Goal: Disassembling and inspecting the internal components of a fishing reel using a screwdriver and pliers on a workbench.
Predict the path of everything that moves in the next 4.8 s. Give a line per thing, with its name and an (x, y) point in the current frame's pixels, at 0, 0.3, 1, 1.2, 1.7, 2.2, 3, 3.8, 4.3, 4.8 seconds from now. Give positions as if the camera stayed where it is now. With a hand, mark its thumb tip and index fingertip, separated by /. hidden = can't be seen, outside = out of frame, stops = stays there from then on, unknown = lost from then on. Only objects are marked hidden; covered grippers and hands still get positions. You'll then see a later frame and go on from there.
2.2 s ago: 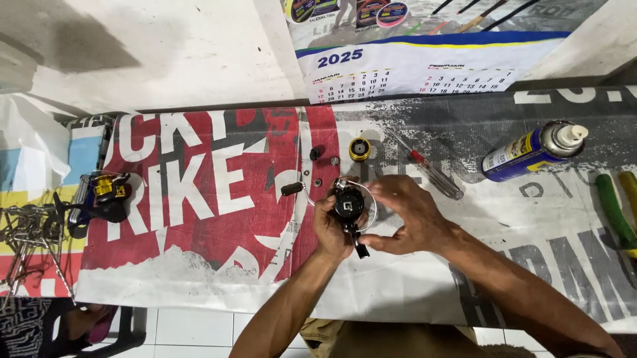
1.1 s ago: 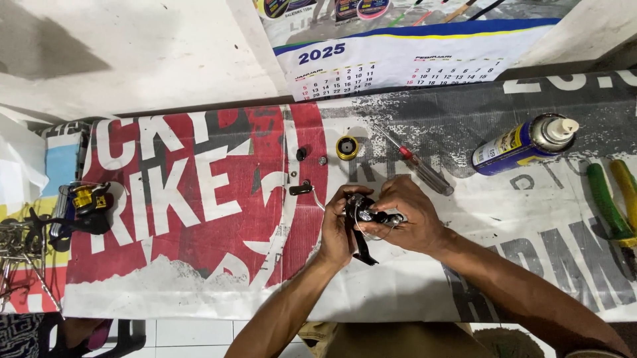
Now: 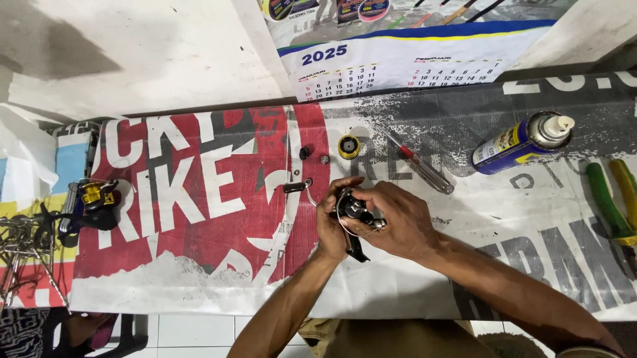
black spinning fishing reel: (352, 210) (346, 209) (352, 202) (351, 200) (350, 201) (344, 204) (349, 215) (346, 221) (351, 220) (337, 213)
left hand: (330, 198)/(354, 174) (329, 201)/(349, 172) (349, 217)/(343, 175) (353, 218)/(342, 174) (338, 198)/(352, 172) (329, 196)/(340, 176) (344, 223)/(353, 192) (340, 221)/(350, 199) (346, 215)/(364, 196) (323, 212)/(346, 191)
right hand: (347, 220)/(355, 195) (345, 217)/(346, 192) (359, 216)/(360, 191) (360, 213)/(358, 191) (352, 219)/(353, 178) (368, 211)/(353, 196) (362, 212)/(360, 197) (354, 227)/(361, 213) (361, 217)/(354, 216) (386, 216)/(370, 204)

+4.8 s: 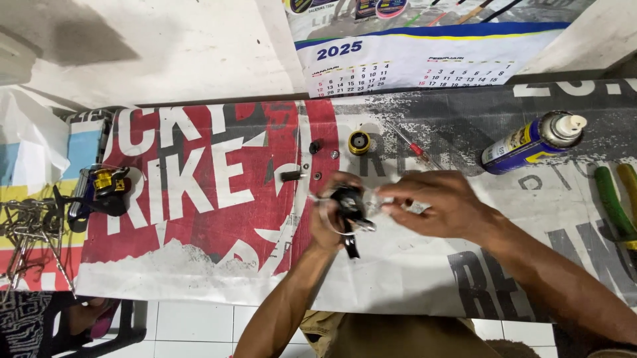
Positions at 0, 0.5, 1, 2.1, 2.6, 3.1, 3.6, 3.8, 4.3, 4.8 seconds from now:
black spinning fishing reel: (347, 205) (232, 166) (262, 165) (298, 177) (308, 182) (316, 184) (321, 181) (323, 176) (331, 168) (330, 169)
small metal nut: (305, 166) (305, 166) hidden (336, 182) (341, 182) (335, 197) (331, 186) hidden hidden hidden
left hand: (334, 202)/(357, 184) (213, 171)/(228, 147) (242, 165)/(262, 147) (280, 170)/(301, 155) (290, 171)/(311, 159) (301, 176)/(321, 161) (309, 176)/(322, 157) (313, 177)/(321, 153) (335, 177)/(327, 148) (343, 178)/(322, 144)
right hand: (397, 207)/(382, 194) (348, 183)/(341, 175) (308, 168)/(313, 171) (341, 187)/(335, 173) (341, 186)/(342, 175) (335, 198)/(336, 191) (336, 190)/(332, 181) (338, 182)/(334, 173) (349, 170)/(346, 160) (352, 165)/(348, 157)

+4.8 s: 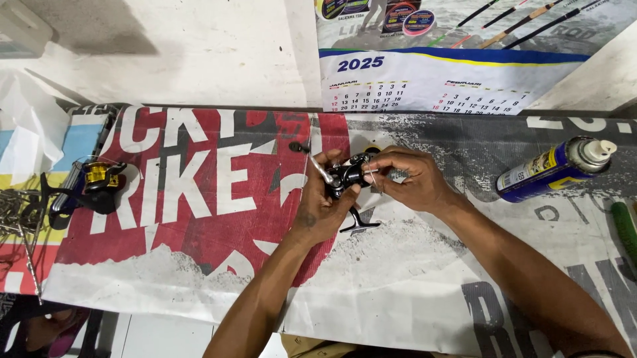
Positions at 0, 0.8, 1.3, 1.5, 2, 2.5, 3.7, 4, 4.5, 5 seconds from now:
left hand: (358, 188)/(339, 151) (347, 182)/(332, 146) stops
right hand: (368, 176)/(364, 167) (366, 173)/(364, 166) (367, 174)/(363, 168) (365, 176)/(365, 170) (363, 177)/(364, 169) (365, 179)/(367, 170) (364, 174)/(373, 157) stops

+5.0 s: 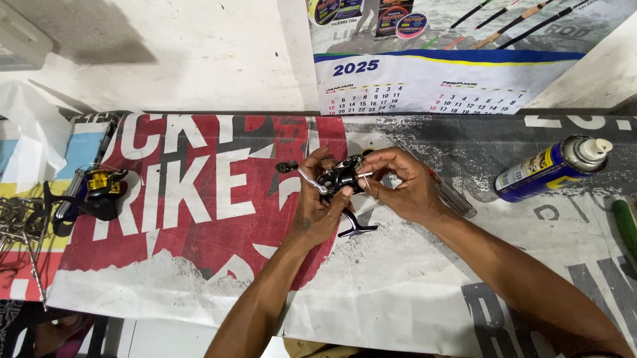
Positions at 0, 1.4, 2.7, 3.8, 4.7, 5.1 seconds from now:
right hand: (360, 182)/(366, 159) (360, 181)/(363, 171) (360, 183)/(365, 173) (358, 179)/(366, 164) (359, 176)/(361, 172) (360, 179)/(362, 172)

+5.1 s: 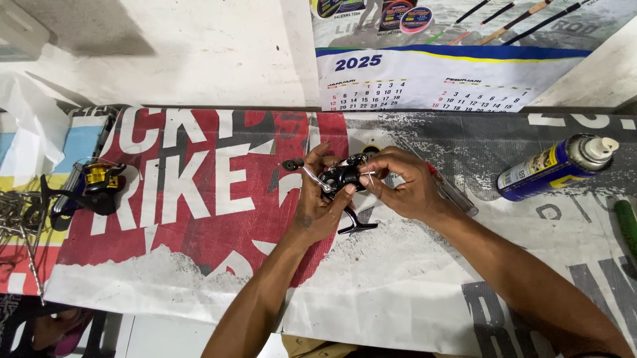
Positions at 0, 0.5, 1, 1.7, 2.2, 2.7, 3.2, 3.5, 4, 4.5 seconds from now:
left hand: (347, 184)/(324, 145) (350, 186)/(326, 144) (349, 187)/(325, 146) (347, 186)/(324, 147) (347, 186)/(323, 147) (345, 186)/(335, 154) (343, 187)/(334, 160) stops
right hand: (361, 177)/(363, 169) (363, 175)/(365, 174) (363, 181)/(366, 171) (362, 177)/(360, 171) (367, 177)/(363, 171) (361, 177)/(366, 177) (365, 180)/(364, 175) (357, 179)/(366, 182) (366, 181)/(364, 177) (359, 179)/(359, 174)

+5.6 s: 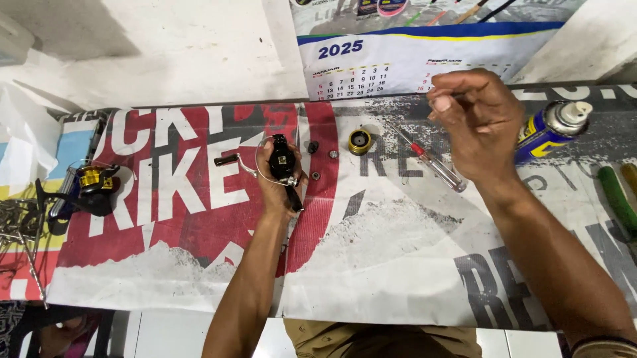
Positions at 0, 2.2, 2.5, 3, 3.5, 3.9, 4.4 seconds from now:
black spinning fishing reel: (283, 164) (306, 179) (307, 178) (291, 174) (298, 174) stops
green and yellow pliers: (622, 213) hidden (513, 194) (333, 131) (337, 122) (322, 142) (315, 146)
left hand: (267, 144)/(291, 149) (289, 158)/(316, 160) (293, 160)/(310, 156) (274, 157)/(294, 154) (281, 158)/(296, 153) (280, 160)/(299, 150) (278, 157)/(293, 148)

